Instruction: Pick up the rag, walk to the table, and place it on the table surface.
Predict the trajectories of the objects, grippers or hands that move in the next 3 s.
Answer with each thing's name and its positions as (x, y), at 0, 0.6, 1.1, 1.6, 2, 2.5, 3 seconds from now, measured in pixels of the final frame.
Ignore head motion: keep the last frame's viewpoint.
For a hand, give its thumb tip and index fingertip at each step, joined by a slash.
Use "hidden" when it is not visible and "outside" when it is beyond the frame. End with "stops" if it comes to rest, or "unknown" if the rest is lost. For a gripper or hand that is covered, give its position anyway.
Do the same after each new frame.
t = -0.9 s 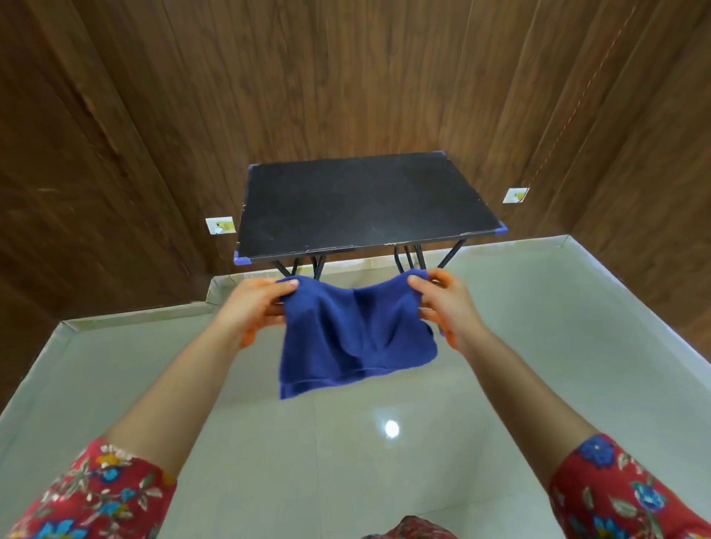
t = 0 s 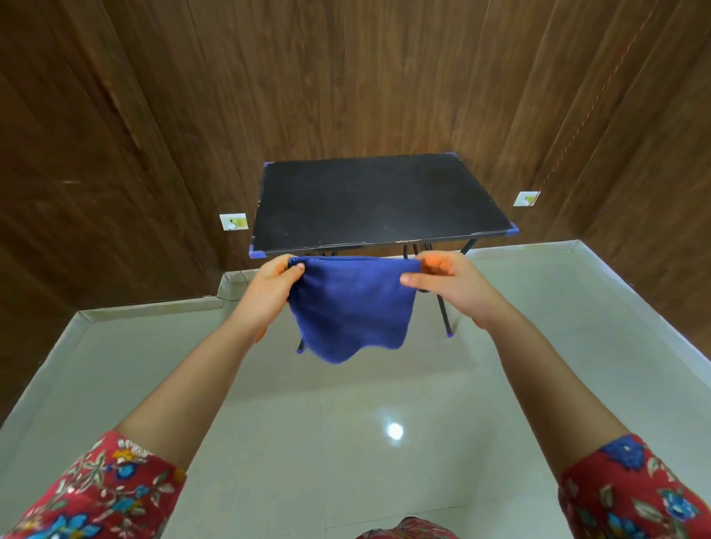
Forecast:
blue cloth rag: (354, 303) (370, 371) (355, 368) (345, 365) (341, 343) (356, 261) (365, 215)
left hand: (302, 265)/(315, 268) (333, 309)/(337, 318) (319, 355)/(324, 351) (326, 343)/(341, 349) (324, 314)/(336, 323) (333, 250)/(340, 239) (349, 223)/(349, 211)
right hand: (403, 279)/(405, 280) (389, 333)/(393, 328) (384, 364)/(381, 359) (344, 399)/(339, 382) (350, 321)/(338, 327) (370, 267)/(359, 250) (377, 214)/(370, 200)

